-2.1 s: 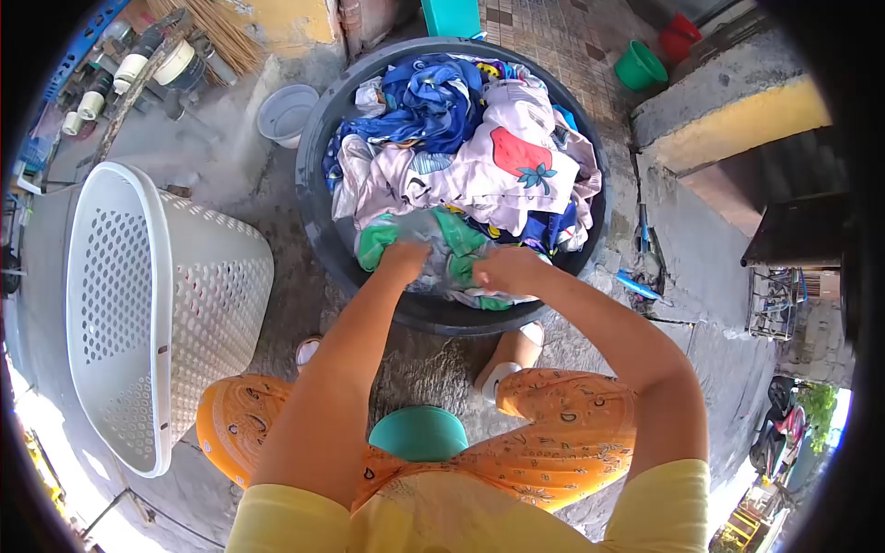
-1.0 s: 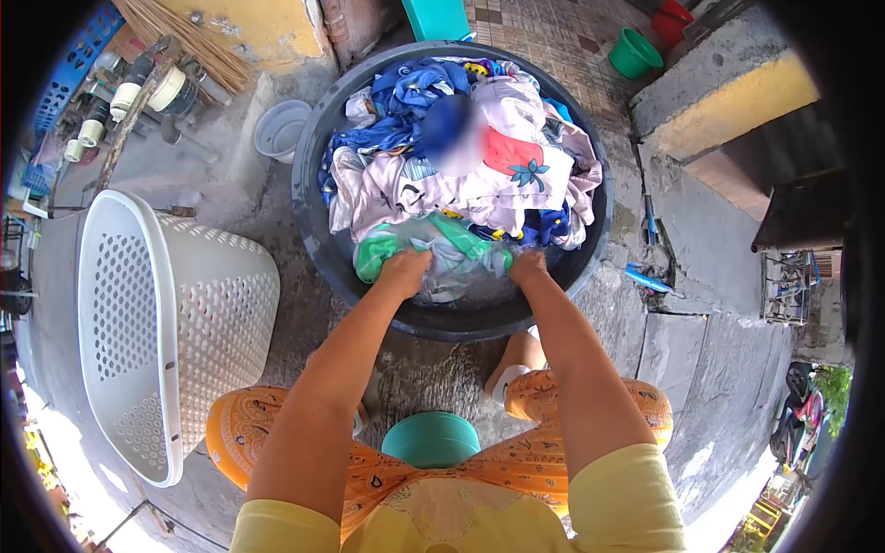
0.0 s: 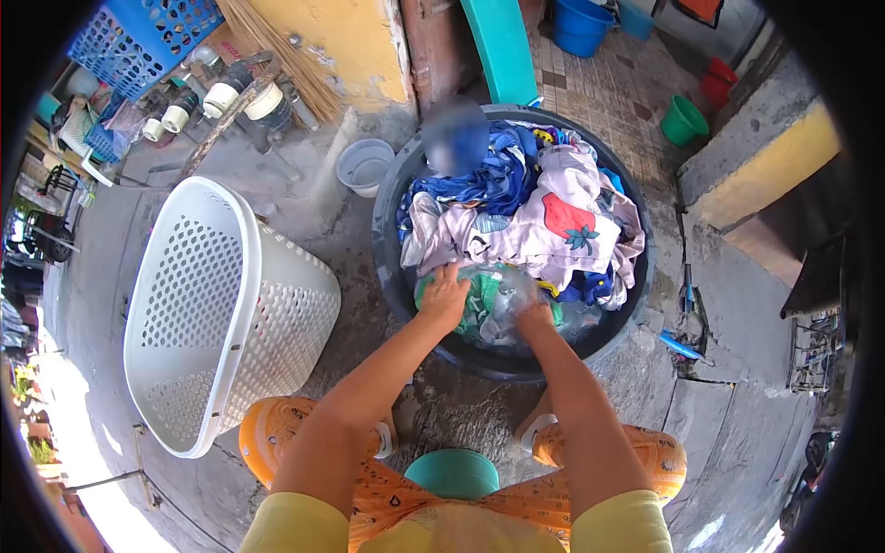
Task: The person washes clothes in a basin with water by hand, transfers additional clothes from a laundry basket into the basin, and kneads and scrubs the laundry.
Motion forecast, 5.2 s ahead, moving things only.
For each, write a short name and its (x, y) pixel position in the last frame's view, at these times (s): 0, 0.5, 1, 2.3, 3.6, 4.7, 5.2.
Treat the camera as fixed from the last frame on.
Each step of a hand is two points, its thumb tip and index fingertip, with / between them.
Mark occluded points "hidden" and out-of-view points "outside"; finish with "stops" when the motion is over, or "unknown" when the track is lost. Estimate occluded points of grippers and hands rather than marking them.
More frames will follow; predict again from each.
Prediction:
green and grey garment: (487, 301) (506, 301) (545, 312) (578, 304) stops
pale pink strawberry shirt: (542, 232) (542, 232) (542, 232) (491, 273) (489, 300) (510, 231) (491, 274)
left hand: (460, 300)/(469, 287) (450, 307)/(453, 286) (506, 335)/(494, 322) (449, 251)/(440, 257) (453, 291)/(453, 290) (443, 140)/(458, 143) (453, 207)/(457, 193)
right hand: (522, 324)/(519, 319) (480, 336)/(474, 302) (534, 323)/(522, 303) (481, 337)/(479, 326) (501, 329)/(505, 319) (573, 198)/(569, 194) (542, 266)/(557, 251)

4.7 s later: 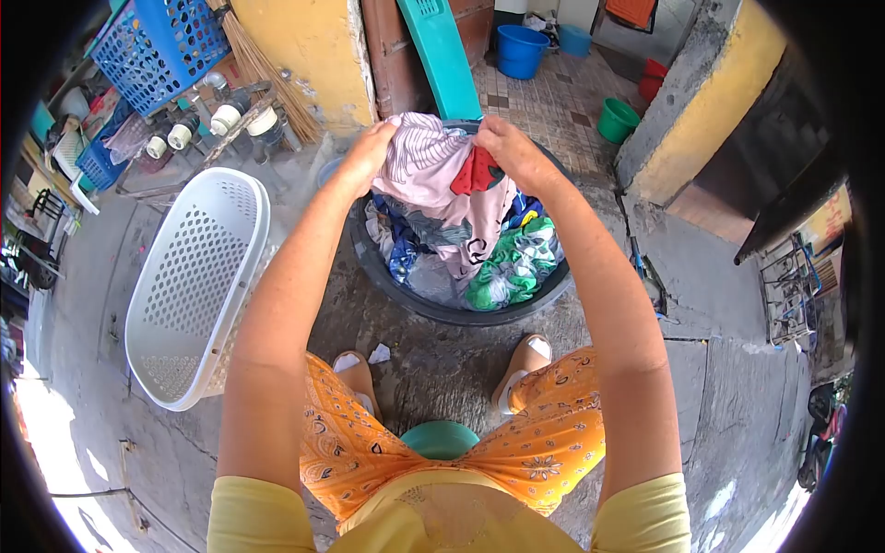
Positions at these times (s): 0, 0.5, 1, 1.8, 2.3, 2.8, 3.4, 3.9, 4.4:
pale pink strawberry shirt: (445, 180) (437, 217) (454, 291) (458, 281) (447, 235) (454, 156) (471, 278) (476, 279) (472, 272)
left hand: (395, 120)/(406, 126) (406, 169)/(409, 162) (436, 295)/(446, 275) (442, 283)/(443, 276) (426, 200)/(427, 198) (403, 67)/(406, 71) (463, 296)/(476, 273) (465, 286)/(466, 269) (466, 271)/(467, 265)
right hand: (474, 138)/(476, 142) (465, 188)/(473, 178) (468, 305)/(463, 280) (472, 290)/(477, 289) (460, 217)/(471, 210) (467, 91)/(480, 84) (509, 297)/(494, 277) (502, 283)/(492, 262) (495, 280)/(498, 272)

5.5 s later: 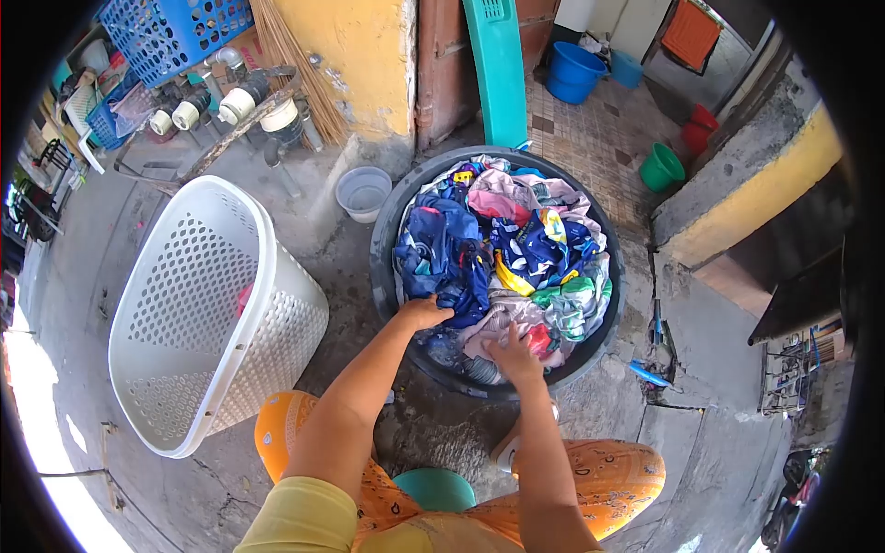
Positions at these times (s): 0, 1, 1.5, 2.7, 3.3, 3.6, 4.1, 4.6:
pale pink strawberry shirt: (514, 332) (565, 264) (571, 275) stops
dark blue garment: (442, 256) (471, 299) (488, 334) (481, 333) (481, 334) (485, 329) (487, 340) (516, 331)
left hand: (451, 314)/(429, 291) (537, 333)/(540, 309) (483, 328)/(478, 310) (462, 353)/(467, 349) (460, 340)/(456, 341) (457, 351)/(456, 347) (467, 332)/(471, 328) (485, 266)/(498, 247)
right hand: (488, 348)/(516, 323) (567, 294)/(556, 277) (518, 310)/(527, 291) (482, 359)/(471, 351) (483, 356)/(482, 356) (481, 358)/(483, 357) (502, 341)/(496, 331) (569, 268)/(565, 254)

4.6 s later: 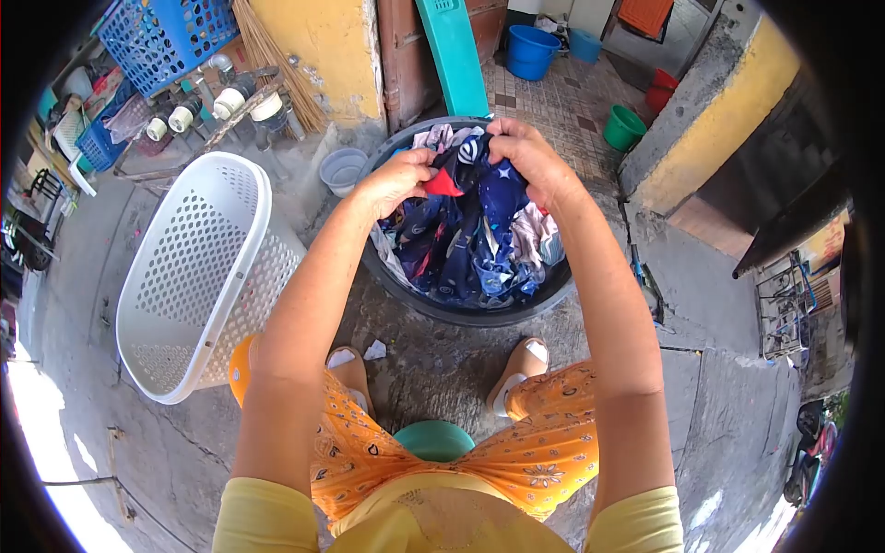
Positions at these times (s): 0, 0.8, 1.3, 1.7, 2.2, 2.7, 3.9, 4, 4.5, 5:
pale pink strawberry shirt: (534, 232) (534, 232) (534, 232) (534, 232) (534, 232) (534, 232) (534, 232) (534, 232) (534, 232) (543, 205)
dark blue garment: (463, 214) (466, 271) (466, 272) (467, 271) (453, 270) (465, 272) stops
navy and yellow patterned garment: (475, 175) (475, 175) (475, 175) (475, 175) (475, 175) (475, 175) (473, 184) (471, 183) (462, 179) (450, 187)
left hand: (436, 177)/(446, 166) (437, 292)/(449, 262) (437, 273)/(438, 266) (428, 288)/(427, 281) (390, 260)/(405, 211) (403, 250)/(408, 233) (438, 188)/(451, 194) (433, 191)/(444, 198) (423, 190)/(424, 199) (403, 217)/(387, 181)
right hand: (490, 149)/(486, 142) (493, 303)/(489, 284) (489, 274)/(491, 269) (455, 283)/(455, 250) (461, 284)/(475, 270) (448, 240)/(452, 225) (424, 231)/(426, 218) (424, 229)/(427, 217) (421, 208)/(422, 199) (472, 229)/(479, 203)

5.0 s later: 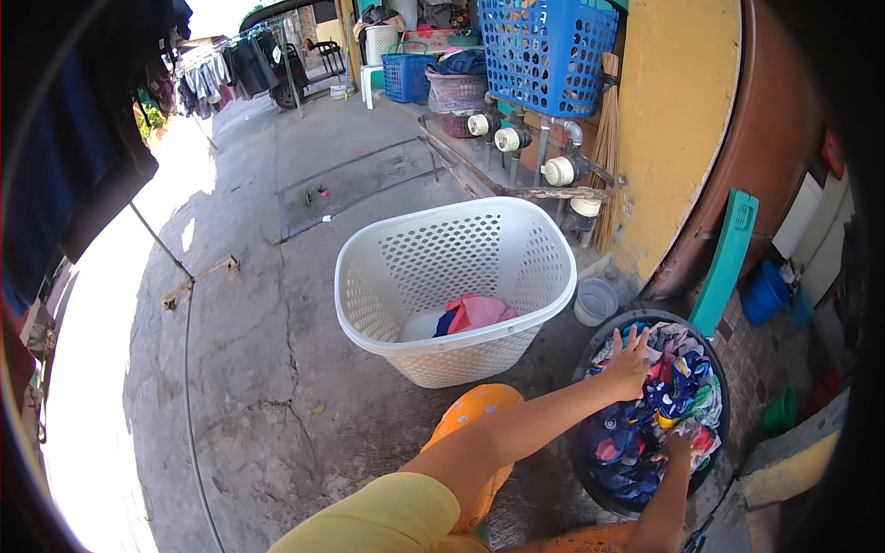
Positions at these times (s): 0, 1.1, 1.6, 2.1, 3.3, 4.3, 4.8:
pale pink strawberry shirt: (698, 445) (681, 453) (695, 446) (695, 447) (695, 446) (684, 442) (684, 442)
white laundry basket: (454, 288) (454, 288) (454, 288) (454, 288) (454, 288) (468, 327) (466, 326)
bundle of pink and blue clothes: (473, 315) (473, 315) (473, 315) (473, 315) (473, 315) (474, 337) (475, 340)
left hand: (638, 394)/(647, 360) (641, 408)/(653, 374) (639, 407)/(652, 374) (639, 409)/(651, 377) (618, 311)/(622, 291) (466, 357)/(464, 354) (470, 351)/(445, 322)
right hand: (654, 431)/(670, 415) (703, 394)/(694, 386) (675, 430)/(675, 431) (675, 428)/(674, 427) (674, 433)/(673, 429) (592, 337)/(599, 317) (589, 334)/(596, 312)

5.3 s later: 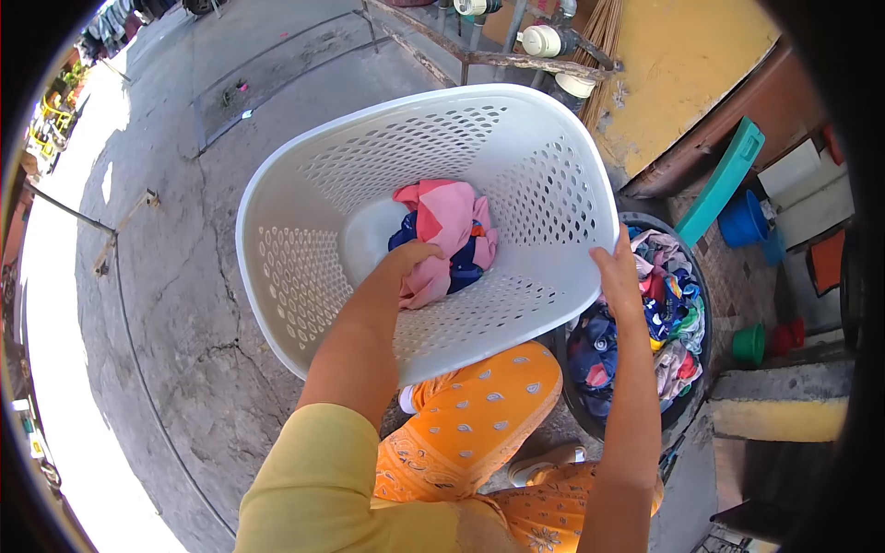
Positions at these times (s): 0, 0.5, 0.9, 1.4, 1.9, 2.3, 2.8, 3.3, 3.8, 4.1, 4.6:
white laundry basket: (429, 232) (428, 230) (429, 237) (428, 234) (411, 201) (425, 188) stops
bundle of pink and blue clothes: (442, 241) (445, 237) (437, 241) (453, 224) (488, 86) (792, 192) (727, 331) (628, 354) (635, 348) (625, 339) (620, 343)
left hand: (442, 258)/(422, 249) (459, 222)/(444, 220) (434, 256)/(383, 249) (462, 217)/(445, 213) (495, 62)/(461, 46) unknown
right hand: (597, 252)/(605, 223) (597, 248)/(606, 222) (597, 248)/(606, 220) (601, 232)/(614, 219) (549, 226)/(558, 188) (736, 246)/(789, 258) (719, 374)/(756, 362) (622, 385)/(634, 358) (586, 351)/(583, 330) (577, 339)/(576, 327) (621, 348)/(627, 325)

